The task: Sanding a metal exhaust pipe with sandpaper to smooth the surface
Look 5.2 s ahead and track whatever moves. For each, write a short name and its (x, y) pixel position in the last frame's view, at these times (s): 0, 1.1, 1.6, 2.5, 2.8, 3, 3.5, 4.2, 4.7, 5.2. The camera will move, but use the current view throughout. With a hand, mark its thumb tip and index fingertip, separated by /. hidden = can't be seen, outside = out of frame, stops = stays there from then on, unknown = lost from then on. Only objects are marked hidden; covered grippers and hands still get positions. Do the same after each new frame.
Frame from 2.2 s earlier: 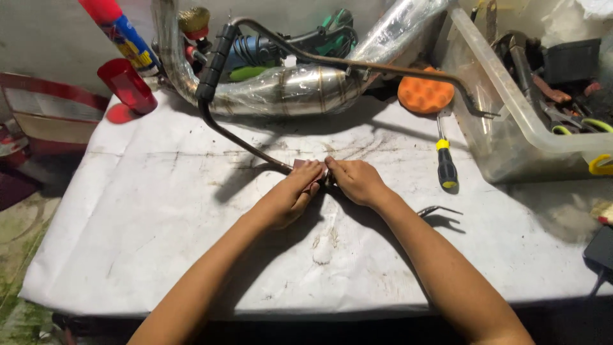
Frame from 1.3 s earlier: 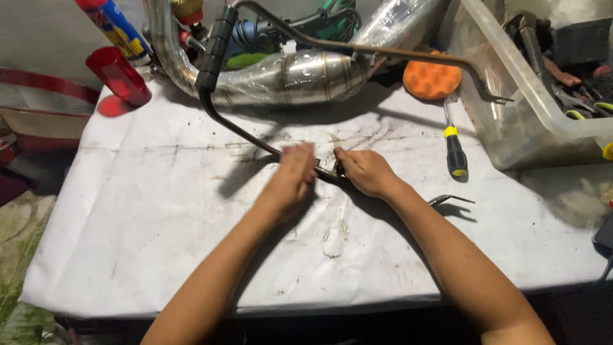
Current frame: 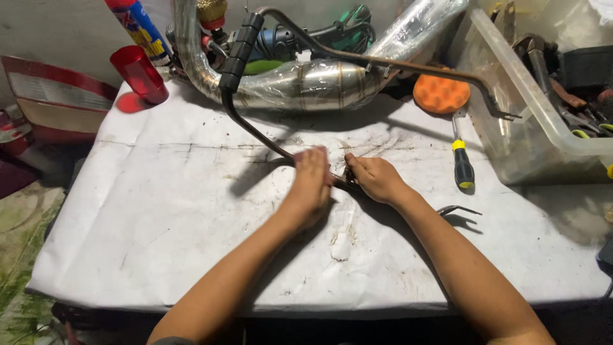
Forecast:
reddish-brown sandpaper: (312, 166) (310, 162) (320, 165) (333, 174) (341, 178) (344, 185) (338, 168) (335, 163) (340, 164) (329, 154)
left hand: (327, 186)/(322, 154) (321, 175)/(324, 150) (330, 191)/(333, 155) (339, 199)/(347, 167) (340, 207)/(355, 172) (339, 201)/(364, 164) (341, 170)/(337, 160) (331, 162)/(328, 149) (337, 166)/(328, 156) (334, 168)/(329, 144)
right hand: (348, 156)/(353, 181) (349, 155)/(356, 180) (348, 154)/(354, 180) (352, 151)/(355, 177) (358, 143)/(352, 167) (369, 137)/(350, 160) (348, 161)/(353, 155) (340, 169)/(345, 153) (353, 166)/(354, 155) (346, 155)/(355, 136)

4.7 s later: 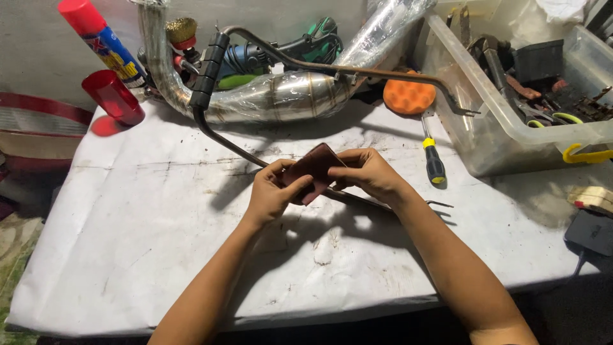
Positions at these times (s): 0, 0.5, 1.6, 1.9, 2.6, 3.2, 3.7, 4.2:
bent rusty metal tube frame with black grip: (249, 157) (249, 157) (254, 161) (255, 161) (267, 164) (267, 178) (269, 191) (262, 189)
reddish-brown sandpaper: (313, 172) (302, 163) (341, 177) (338, 178) (326, 181) (355, 154) (381, 146) (361, 139)
left hand: (311, 175)/(302, 166) (308, 177)/(301, 154) (213, 134)/(228, 128) (208, 130)/(230, 133) (198, 67)/(218, 101) (154, 94)/(185, 115) (104, 72)/(144, 89) (126, 79)/(151, 97)
right hand: (326, 174)/(326, 163) (317, 164)/(325, 145) (340, 157)/(336, 159) (337, 161)/(335, 165) (329, 170)/(328, 164) (359, 148)/(364, 139) (396, 143)/(399, 128) (371, 139)/(375, 115)

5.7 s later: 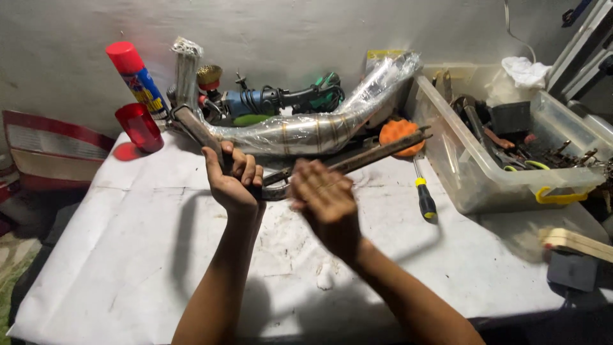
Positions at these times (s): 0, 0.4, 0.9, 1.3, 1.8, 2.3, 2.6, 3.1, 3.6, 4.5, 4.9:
bent rusty metal tube frame with black grip: (276, 193) (277, 192) (282, 194) (283, 196) (284, 196) (285, 197) (282, 197) (283, 196) (284, 200) (287, 206) (288, 204)
reddish-brown sandpaper: (305, 179) (346, 160) (361, 149) (389, 136) (398, 134) (393, 138) (307, 176) (317, 171) (323, 169) (378, 148) (397, 136)
left hand: (201, 148)/(228, 149) (203, 149)/(231, 148) (206, 153)/(232, 150) (206, 155)/(233, 152) (206, 154)/(233, 153) (208, 153)/(235, 153) (208, 150)/(234, 152) (211, 149)/(235, 151) (215, 152)/(236, 155) (225, 161)/(240, 163) (226, 159)/(240, 162)
right hand: (290, 201)/(292, 176) (330, 181)/(339, 150) (325, 193)/(355, 142) (367, 167)/(390, 125) (380, 161)/(400, 122) (366, 159)/(390, 125) (284, 236)/(304, 167) (294, 228)/(313, 163) (295, 219)/(314, 164) (355, 177)/(369, 139) (387, 155)/(394, 126)

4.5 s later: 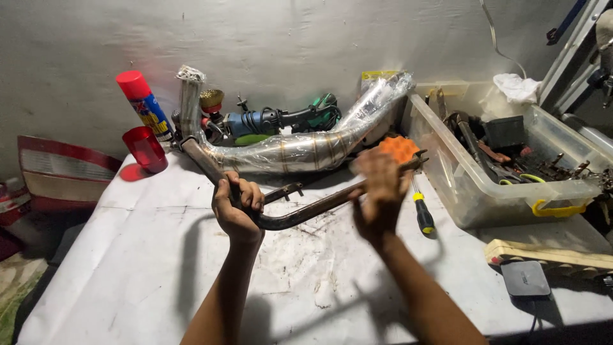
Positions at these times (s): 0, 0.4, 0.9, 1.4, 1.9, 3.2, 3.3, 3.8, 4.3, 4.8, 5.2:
reddish-brown sandpaper: (369, 164) (387, 153) (374, 158) (366, 162) (350, 169) (394, 165) (391, 168) (394, 171) (362, 178) (395, 159) (391, 160)
left hand: (222, 180)/(236, 182) (223, 177)/(236, 180) (224, 179)/(236, 180) (227, 177)/(237, 178) (229, 177)/(236, 180) (226, 173)/(234, 176) (226, 173)/(234, 176) (224, 169)/(232, 170) (224, 171)/(231, 168) (227, 174)/(235, 172) (227, 178)/(234, 175)
right hand: (347, 192)/(361, 156) (378, 170)/(384, 142) (361, 179)/(367, 149) (351, 189)/(361, 162) (330, 212)/(338, 166) (407, 153)/(407, 146) (405, 154)/(419, 139) (379, 170)/(405, 152) (346, 177)/(376, 157) (377, 154)/(407, 144) (371, 161)/(398, 149)

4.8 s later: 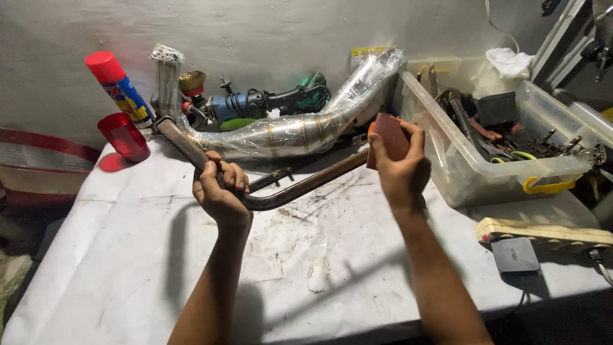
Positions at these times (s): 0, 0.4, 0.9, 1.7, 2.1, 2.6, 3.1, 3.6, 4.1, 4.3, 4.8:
reddish-brown sandpaper: (388, 140) (383, 141) (368, 148) (333, 169) (343, 163) (349, 161) (350, 162) (344, 167) (330, 173) (384, 145) (375, 148)
right hand: (369, 135)/(400, 124) (363, 142)/(390, 130) (345, 152)/(375, 134) (316, 176)/(340, 151) (322, 167)/(351, 146) (331, 162)/(356, 143) (330, 165)/(355, 144) (326, 169)/(349, 147) (315, 181)/(337, 156) (368, 144)/(394, 129) (359, 147)/(386, 130)

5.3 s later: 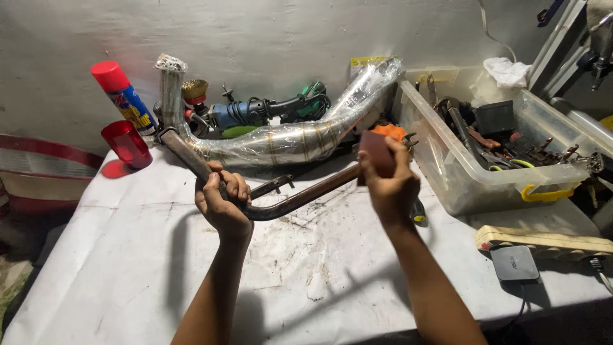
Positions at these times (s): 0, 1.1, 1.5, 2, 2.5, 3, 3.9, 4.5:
reddish-brown sandpaper: (375, 155) (331, 177) (371, 155) (370, 155) (365, 155) (382, 149) (388, 156) (329, 175)
left hand: (215, 173)/(221, 167) (215, 176)/(220, 170) (217, 174)/(222, 169) (219, 174)/(222, 170) (222, 176)/(225, 171) (228, 178)/(230, 173) (209, 164)/(215, 161) (212, 171)/(218, 166)
right hand: (358, 155)/(385, 138) (316, 181)/(339, 159) (352, 158)/(384, 135) (354, 161)/(380, 137) (358, 158)/(349, 139) (356, 156)/(387, 123) (364, 152)/(396, 119) (300, 201)/(311, 177)

